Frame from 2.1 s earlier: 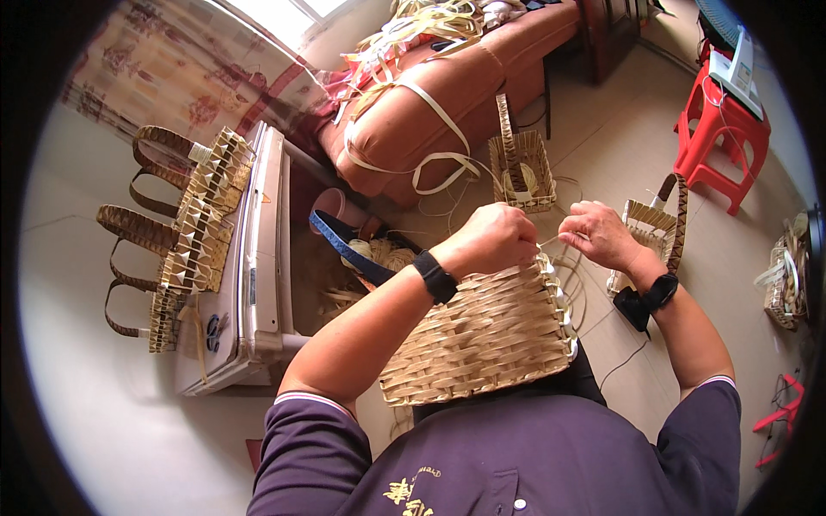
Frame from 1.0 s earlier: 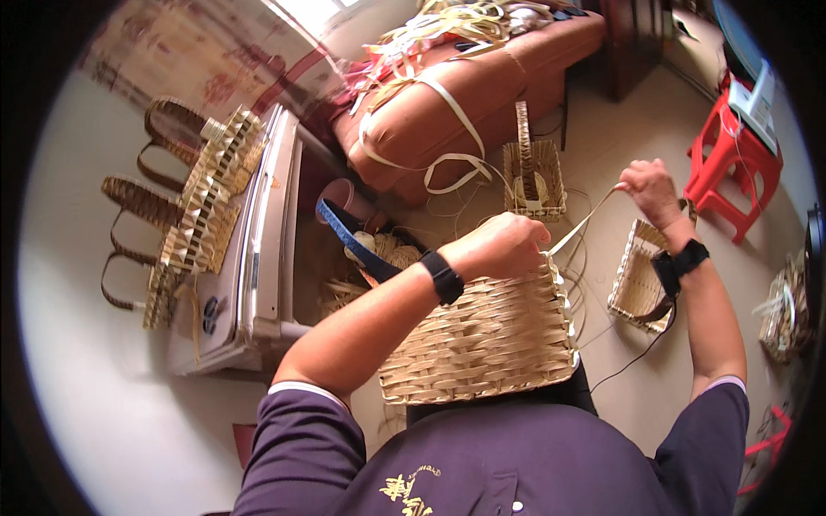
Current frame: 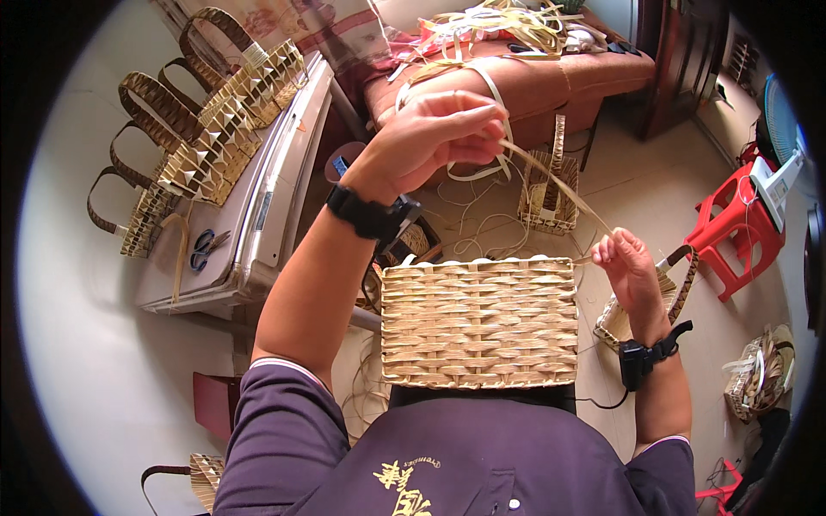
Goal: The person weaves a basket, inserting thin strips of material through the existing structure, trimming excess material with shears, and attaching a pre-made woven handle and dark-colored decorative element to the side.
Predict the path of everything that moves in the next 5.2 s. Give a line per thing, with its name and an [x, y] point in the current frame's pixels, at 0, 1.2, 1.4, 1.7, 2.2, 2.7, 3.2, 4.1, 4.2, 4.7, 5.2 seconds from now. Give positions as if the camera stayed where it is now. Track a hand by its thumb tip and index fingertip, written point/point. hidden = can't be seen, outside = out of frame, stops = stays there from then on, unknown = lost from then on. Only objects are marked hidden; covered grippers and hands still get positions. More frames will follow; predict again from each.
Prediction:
thin pale weaving strip: [560, 184] [579, 207] [582, 215] [588, 215] [589, 219] [578, 224] [595, 234] [596, 247] [604, 247] [608, 257] [585, 259]
left hand: [495, 122]/[513, 131] [542, 253]/[540, 254] [542, 272]/[545, 268] [551, 279]/[553, 272] [557, 275]/[560, 268] [566, 281]/[571, 279] [579, 276]/[594, 254] [575, 271]/[582, 258] [571, 276]/[578, 265] [566, 285]/[568, 279] [558, 272]/[563, 269]
right hand: [627, 242]/[621, 259] [620, 277]/[620, 283] [615, 281]/[615, 287] [613, 284]/[613, 292] [606, 284]/[609, 293] [577, 298]/[578, 281] [616, 252]/[617, 257] [620, 238]/[615, 248] [644, 234]/[639, 242] [673, 238]/[669, 244] [617, 236]/[618, 240]

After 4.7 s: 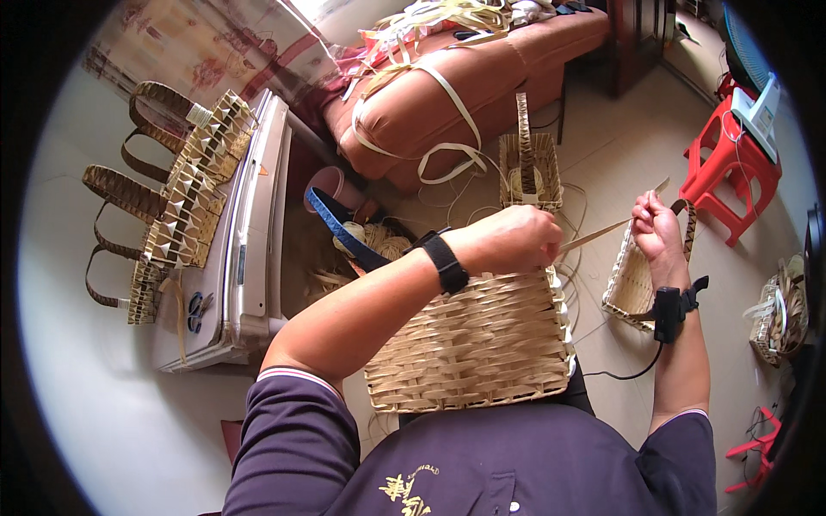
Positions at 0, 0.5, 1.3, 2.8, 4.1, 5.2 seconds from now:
woven basket with brown handle and open lower sides: [470, 338] [470, 338] [466, 346] [484, 320] [469, 340] [456, 351]
thin pale weaving strip: [599, 233] [577, 239] [555, 258] hidden hidden [565, 265]
blue-handled shears: [197, 310] [197, 310] [197, 310] [212, 283] [601, 322] [570, 319]
left hand: [558, 274]/[559, 266] [548, 262]/[553, 256] [531, 281]/[541, 277] [210, 293]/[212, 281] [393, 333]/[384, 308] [382, 343]/[370, 320]
right hand: [665, 196]/[663, 205] [607, 206]/[609, 210] [570, 241]/[570, 247] [678, 269]/[674, 261] [615, 313]/[588, 330] [588, 297]/[557, 322]

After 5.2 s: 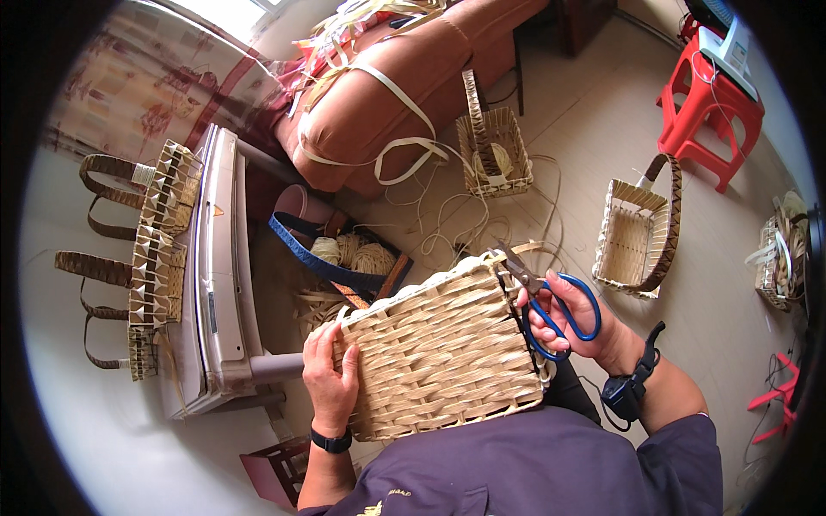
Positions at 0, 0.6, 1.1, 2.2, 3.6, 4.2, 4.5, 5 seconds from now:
woven basket with brown handle and open lower sides: [441, 351] [448, 346] [454, 343] [482, 296] [493, 293] [464, 269] [473, 291] [476, 324]
blue-handled shears: [546, 299] [546, 292] [567, 274] hidden [184, 368] stops
right hand: [559, 274]/[531, 306] [560, 265]/[534, 302] [583, 249]/[558, 273] [594, 221]/[576, 186] [607, 240]/[587, 249] [599, 196]/[584, 199] [594, 213]/[571, 213] [590, 256]/[565, 240]

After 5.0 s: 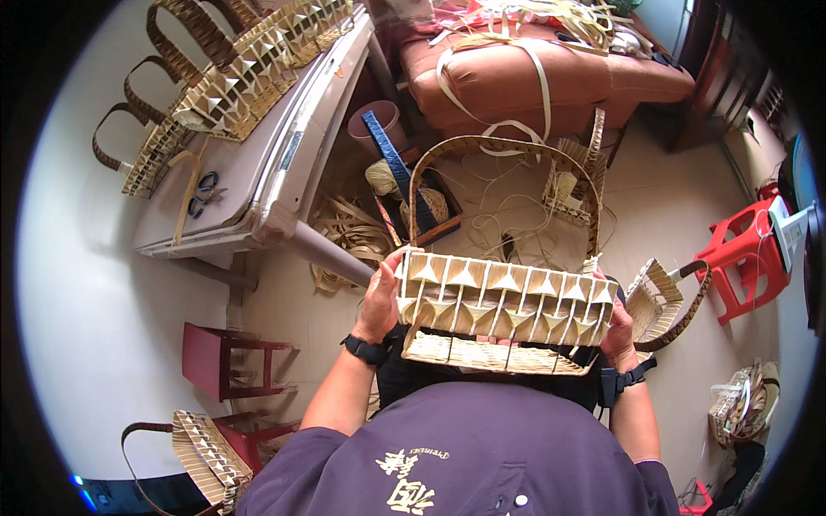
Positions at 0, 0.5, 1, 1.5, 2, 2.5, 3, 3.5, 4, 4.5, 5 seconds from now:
woven basket with brown handle and open lower sides: [506, 307] [459, 323] [396, 327] [379, 385] [359, 411] [359, 409] [341, 409] [378, 390] [403, 364] [439, 333] [486, 299]
bundle of thin dark brown strands: hidden [503, 282] [503, 282] [503, 282] [503, 282] [503, 282] [523, 313] [550, 327] [603, 230] [662, 206] [628, 280]
left hand: [392, 275]/[423, 262] [330, 280]/[359, 294] [284, 302]/[293, 322] [248, 357]/[262, 382] [213, 368]/[233, 401] [213, 367]/[230, 401] [200, 362]/[214, 394] [235, 382]/[254, 406] [275, 382]/[287, 400] [353, 315]/[361, 330] [467, 253]/[467, 274]
right hand: [618, 306]/[602, 283] [582, 315]/[560, 293] [585, 336]/[579, 334] [525, 341]/[519, 328] [512, 357]/[504, 348] [515, 341]/[510, 330] [513, 349]/[514, 342] [555, 354]/[554, 352] [601, 253]/[599, 252] [670, 217]/[664, 213] [648, 319]/[632, 297]

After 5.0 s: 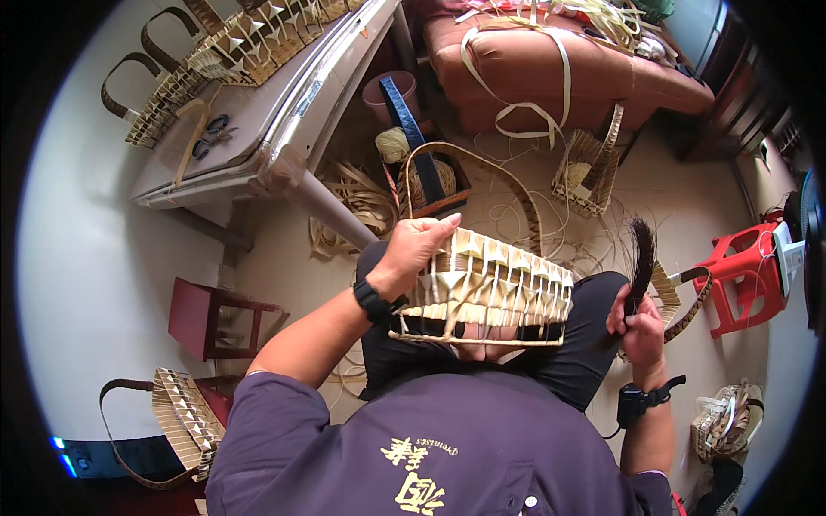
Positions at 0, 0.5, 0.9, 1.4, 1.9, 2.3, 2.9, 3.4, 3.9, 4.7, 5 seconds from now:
woven basket with brown handle and open lower sides: [488, 286] [477, 291] [476, 292] [476, 296] [465, 295] stops
blue-handled shears: [213, 135] [213, 135] [213, 135] [213, 135] [213, 135] [213, 135] [235, 124] [376, 243] [523, 347] [524, 325] [554, 347]
bundle of thin dark brown strands: [639, 281] [598, 288] [592, 306] [588, 303] [587, 268] [581, 200] [655, 277] [632, 280] [532, 260] [498, 214] [504, 222]
left hand: [465, 234]/[463, 256] [506, 248]/[492, 268] [537, 254]/[522, 260] [507, 279]/[513, 271] [528, 311]/[533, 294] [440, 186]/[445, 172] [251, 165]/[253, 151] [360, 195]/[369, 145] [567, 272]/[569, 281] [534, 220]/[533, 239] [512, 244]/[500, 231]
right hand: [645, 322]/[631, 297] [613, 306]/[602, 313] [607, 315]/[594, 324] [609, 322]/[597, 339] [605, 296]/[595, 306] [596, 234]/[587, 237] [664, 282]/[658, 275] [637, 288]/[619, 280] [558, 284]/[556, 264] [534, 354]/[524, 304] [545, 372]/[553, 346]

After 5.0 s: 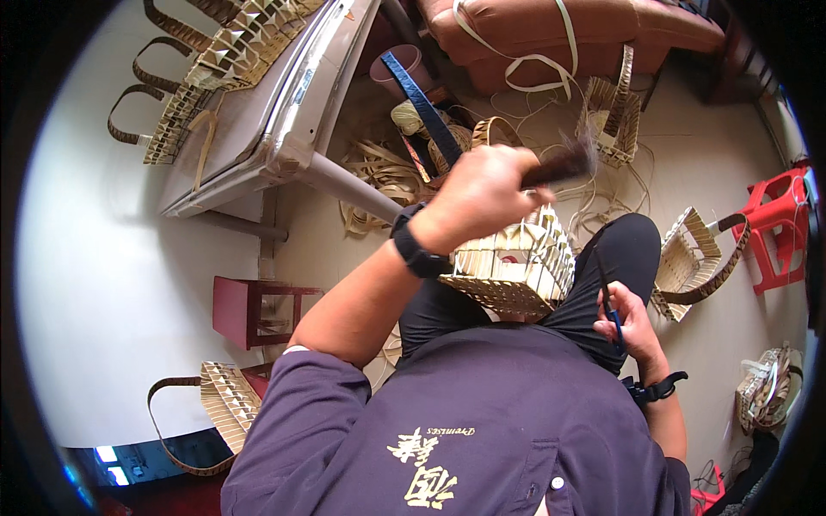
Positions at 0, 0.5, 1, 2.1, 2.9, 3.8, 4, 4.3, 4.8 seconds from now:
woven basket with brown handle and open lower sides: [511, 255] [486, 262] [490, 264] [503, 241] stops
blue-handled shears: [609, 307] [562, 313] [547, 285] [516, 113] hidden [209, 145] stops
bundle of thin dark brown strands: [539, 172] [542, 230] [545, 218] [400, 177] [255, 116] [366, 60] [488, 160] [545, 220] [560, 241]
left hand: [556, 200]/[542, 188] [543, 267]/[539, 253] [551, 254]/[549, 238] [447, 177]/[453, 174] [283, 102]/[285, 79] [381, 81]/[362, 72] [514, 170]/[530, 161] [559, 210]/[581, 212] [578, 251]/[586, 258]
right hand: [602, 335]/[609, 308] [559, 339]/[577, 306] [546, 306]/[559, 276] [597, 159]/[582, 113] [559, 197]/[542, 163] [616, 241]/[611, 237] [602, 233]/[593, 227] [597, 212]/[584, 207] [600, 215]/[596, 223]

